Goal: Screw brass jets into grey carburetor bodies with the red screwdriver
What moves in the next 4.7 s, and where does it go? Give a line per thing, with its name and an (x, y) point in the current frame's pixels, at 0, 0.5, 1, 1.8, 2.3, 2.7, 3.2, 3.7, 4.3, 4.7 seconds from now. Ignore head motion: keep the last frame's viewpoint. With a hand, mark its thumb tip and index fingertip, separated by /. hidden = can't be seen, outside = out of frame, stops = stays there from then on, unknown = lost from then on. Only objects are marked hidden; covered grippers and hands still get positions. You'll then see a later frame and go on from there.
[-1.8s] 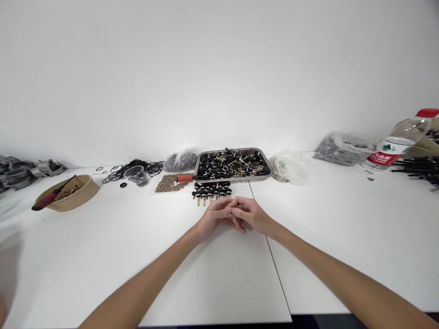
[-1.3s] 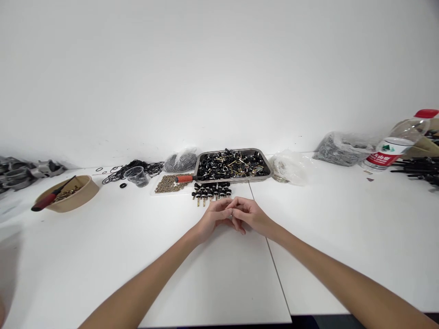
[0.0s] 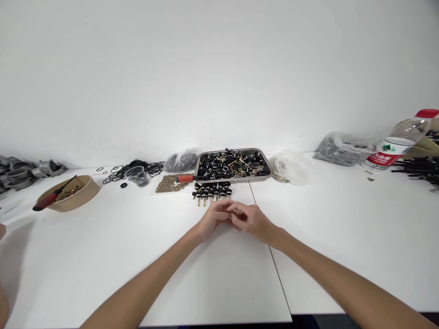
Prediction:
right hand: (233, 217)/(228, 218) (241, 168)/(240, 168) (243, 147)/(241, 145) (233, 150)/(236, 151) (231, 150)/(232, 151) (232, 149)/(232, 152) (237, 146)/(235, 149) (232, 151)/(233, 152) (234, 148)/(234, 154) (242, 141)/(241, 146)

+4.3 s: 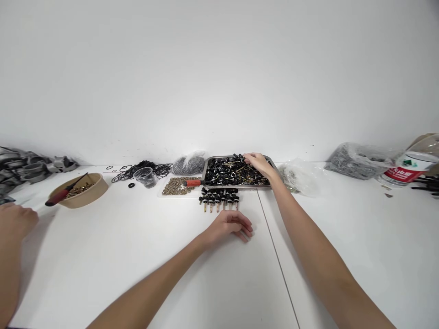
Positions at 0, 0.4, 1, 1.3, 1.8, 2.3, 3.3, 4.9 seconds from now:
right hand: (244, 154)/(243, 159) (252, 148)/(250, 152) (324, 148)/(316, 157) (324, 161)/(318, 169) (300, 168)/(298, 173) (293, 166)/(292, 170) (293, 162)/(291, 164) (250, 167)/(247, 165)

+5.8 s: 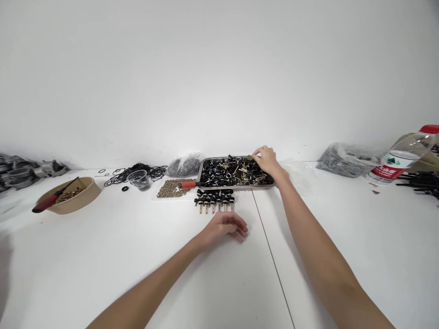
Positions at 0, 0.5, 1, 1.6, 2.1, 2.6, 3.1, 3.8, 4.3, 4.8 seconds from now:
small brass washer: (255, 156) (305, 162) hidden hidden hidden hidden hidden hidden hidden hidden
brass stem with black cap: hidden hidden hidden hidden hidden hidden (246, 166) (252, 159) (252, 157) (249, 156)
right hand: (254, 154)/(253, 157) (310, 163)/(310, 166) (285, 175)/(287, 175) (269, 155)/(273, 148) (238, 172)/(244, 160) (238, 172)/(246, 166) (243, 168)/(246, 165) (248, 158)/(249, 161) (251, 152)/(252, 158) (246, 157)/(248, 158)

